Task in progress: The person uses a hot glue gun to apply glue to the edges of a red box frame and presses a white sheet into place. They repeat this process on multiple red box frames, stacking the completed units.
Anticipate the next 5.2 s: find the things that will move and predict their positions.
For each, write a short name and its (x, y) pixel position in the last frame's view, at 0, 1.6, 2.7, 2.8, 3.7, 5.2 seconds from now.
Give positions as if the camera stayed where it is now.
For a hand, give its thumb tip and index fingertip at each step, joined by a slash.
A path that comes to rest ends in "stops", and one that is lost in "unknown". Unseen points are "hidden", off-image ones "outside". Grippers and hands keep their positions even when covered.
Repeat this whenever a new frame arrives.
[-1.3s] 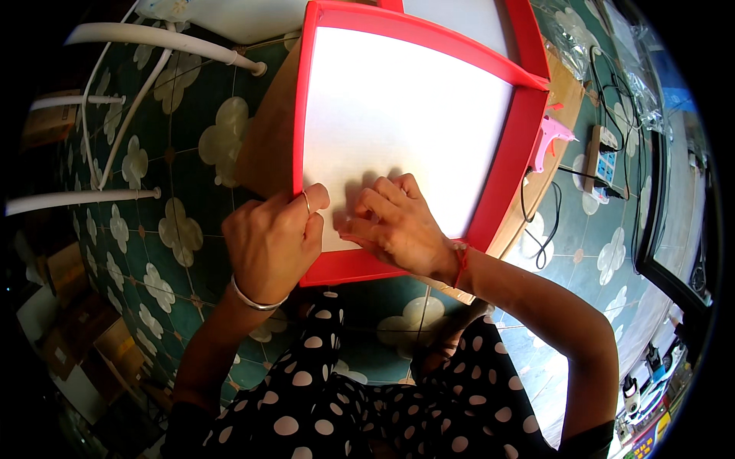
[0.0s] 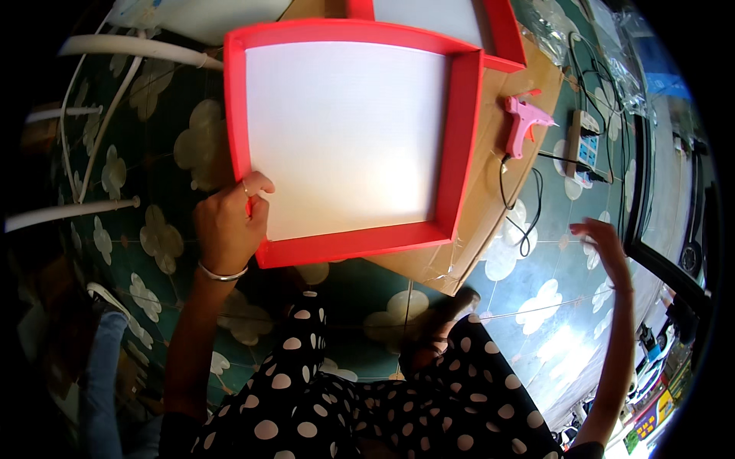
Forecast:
red box tray with white lining: (348, 140) (355, 177) hidden hidden (412, 32) (412, 32)
red box tray with white lining: (442, 18) (442, 18) (457, 46) (462, 61) (352, 185) (376, 163)
pink hot glue gun: (524, 119) (524, 119) (524, 119) (524, 119) (524, 119) (524, 224)
left hand: (254, 199)/(267, 186) (268, 170)/(265, 157) (263, 60)/(260, 53) (248, 62)/(242, 53) (371, 290)/(377, 283) (419, 268)/(424, 255)
right hand: (589, 232)/(584, 225) (444, 205)/(449, 186) (578, 210)/(565, 194) (568, 217)/(554, 202) (444, 247)/(430, 239) (527, 259)/(525, 227)

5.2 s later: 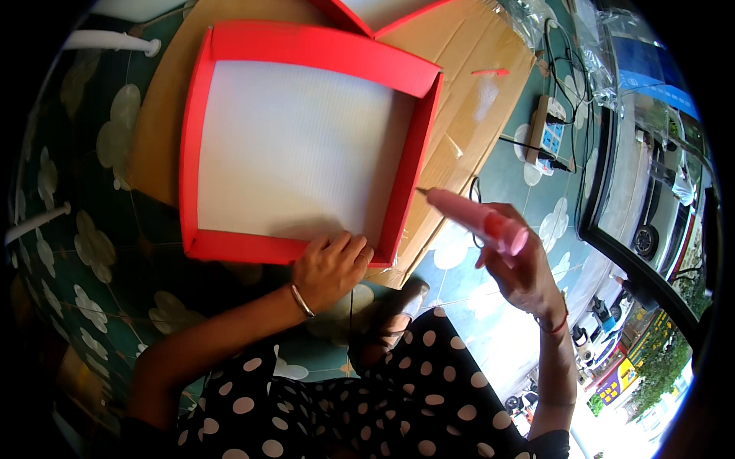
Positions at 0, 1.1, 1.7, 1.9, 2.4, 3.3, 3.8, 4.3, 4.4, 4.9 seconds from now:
red box tray with white lining: (304, 147) (304, 166) (304, 166) (301, 166) (303, 168) (301, 170) (301, 171) (301, 170) (301, 169) (306, 164)
pink hot glue gun: (480, 220) (383, 234) (383, 236) (384, 240) (383, 237) (390, 231) (385, 229) (382, 227) (383, 225) (404, 220)
right hand: (482, 256)/(480, 221) (386, 243)/(429, 247) (392, 250)/(417, 252) (393, 252)/(417, 257) (400, 254)/(416, 250) (409, 251)/(408, 246) (399, 250)/(400, 243) (391, 247)/(403, 241) (392, 245)/(405, 240) (405, 245)/(411, 234)

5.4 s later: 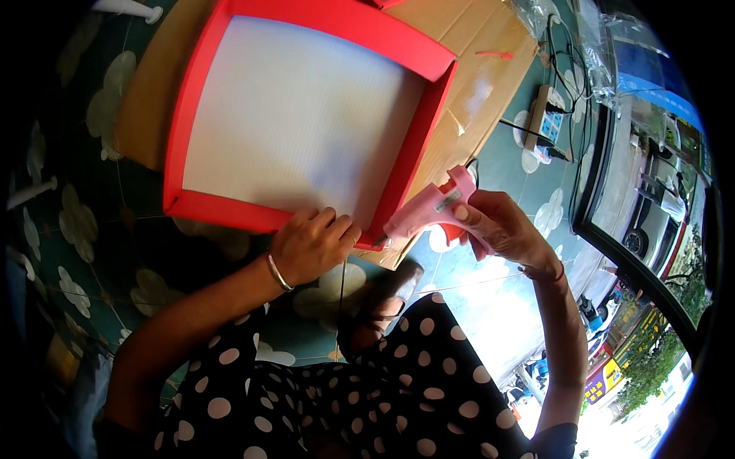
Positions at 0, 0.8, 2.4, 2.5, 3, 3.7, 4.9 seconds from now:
red box tray with white lining: (304, 120) (272, 123) (295, 110) (286, 112) (274, 115) (312, 94) (280, 210)
pink hot glue gun: (440, 209) (506, 105) stops
left hand: (340, 238)/(344, 231) (238, 252)/(242, 250) (180, 174)/(180, 177) (196, 207)/(199, 206) (254, 228)/(261, 212) (292, 251)/(307, 217) (365, 124)/(386, 100)
right hand: (448, 212)/(443, 218) (508, 113)/(507, 119) (380, 231)/(371, 221) (386, 214)/(379, 203) (356, 240)/(350, 231) (344, 213)/(335, 204) (385, 132)/(388, 117)

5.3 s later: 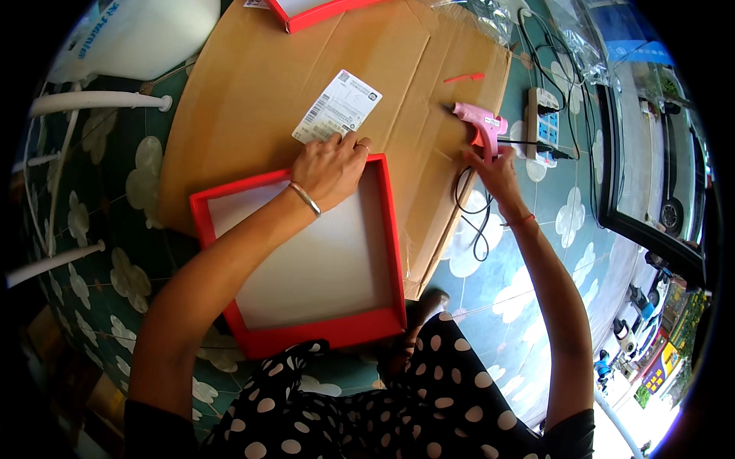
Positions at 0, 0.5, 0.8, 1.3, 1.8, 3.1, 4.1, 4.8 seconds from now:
pink hot glue gun: (483, 124) (485, 130) (479, 187) (410, 224) (378, 206) (382, 206) (381, 206) (395, 207)
right hand: (470, 151)/(492, 146) (480, 160)/(478, 155) (458, 229)/(450, 209) (425, 249)/(426, 221) (400, 221)/(407, 208) (405, 217)/(412, 215) (402, 215)/(408, 208) (411, 222)/(422, 215)

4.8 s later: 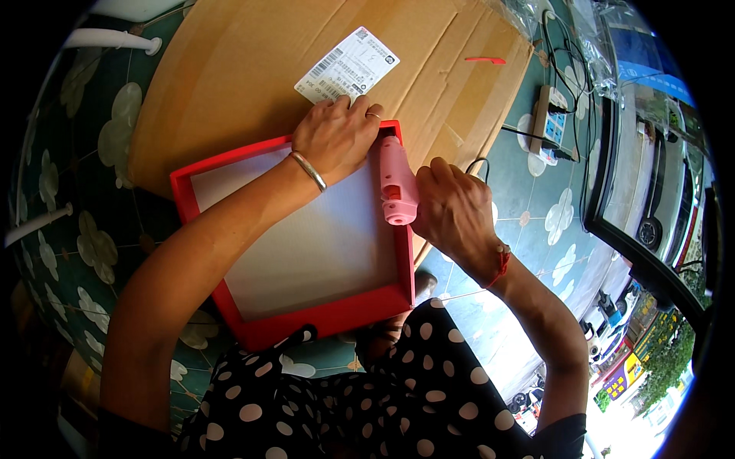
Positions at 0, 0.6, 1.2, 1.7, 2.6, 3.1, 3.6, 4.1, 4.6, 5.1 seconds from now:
red box tray with white lining: (299, 234) (298, 236) (299, 234) (305, 179) (298, 195) (296, 195) (296, 193) (296, 194) (297, 192) (312, 213)
pink hot glue gun: (397, 181) (468, 162) (615, 127) (453, 109) (452, 109) (452, 109) (452, 109) (452, 109) (452, 107) (415, 178)
left hand: (349, 133)/(368, 113) (350, 132)/(364, 116) (354, 127)/(363, 116) (278, 65)/(282, 40) (257, 86)/(274, 32) (269, 79)/(263, 53) (270, 79)/(266, 53) (268, 81)/(267, 53) (268, 80)/(267, 52) (310, 97)/(315, 80)
right hand: (415, 199)/(429, 193) (440, 177)/(475, 169) (592, 111)/(612, 110) (460, 138)/(469, 115) (421, 189)/(416, 165) (423, 189)/(418, 167) (426, 187)/(418, 164) (429, 187)/(418, 165) (458, 139)/(476, 113) (420, 190)/(428, 158)

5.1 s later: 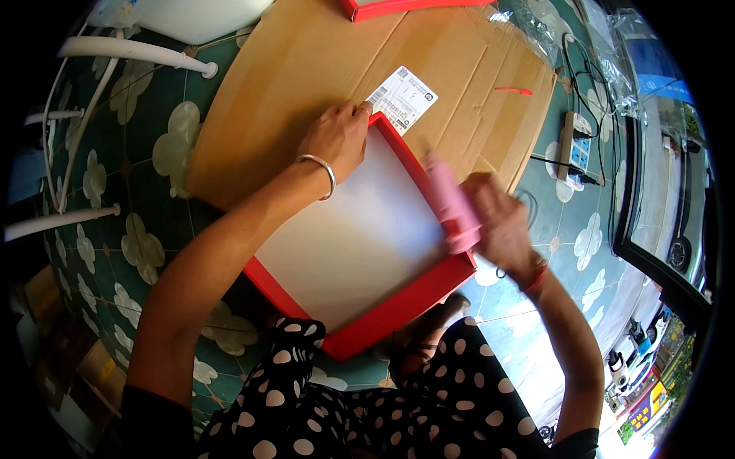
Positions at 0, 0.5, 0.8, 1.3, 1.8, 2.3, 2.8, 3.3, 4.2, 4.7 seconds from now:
red box tray with white lining: (358, 235) (368, 254) (369, 251) (357, 246) (360, 246) (361, 245) (362, 242) (362, 241) (362, 199) (386, 211)
pink hot glue gun: (452, 207) (420, 210) (440, 214) (381, 178) (385, 169) (387, 169) (397, 172) (406, 176) (539, 173) (498, 150)
left hand: (358, 130)/(363, 114) (372, 156)/(384, 128) (375, 152)/(381, 145) (360, 135)/(363, 116) (363, 132)/(364, 113) (362, 133)/(364, 116) (358, 138)/(365, 117) (357, 140)/(363, 116) (304, 109)/(315, 77) (312, 136)/(350, 95)
right hand: (457, 217)/(464, 188) (427, 239)/(438, 209) (446, 231)/(449, 193) (404, 185)/(406, 177) (406, 168)/(410, 162) (408, 169)/(411, 163) (419, 179)/(420, 165) (423, 187)/(424, 166) (509, 188)/(522, 149) (481, 165)/(494, 156)

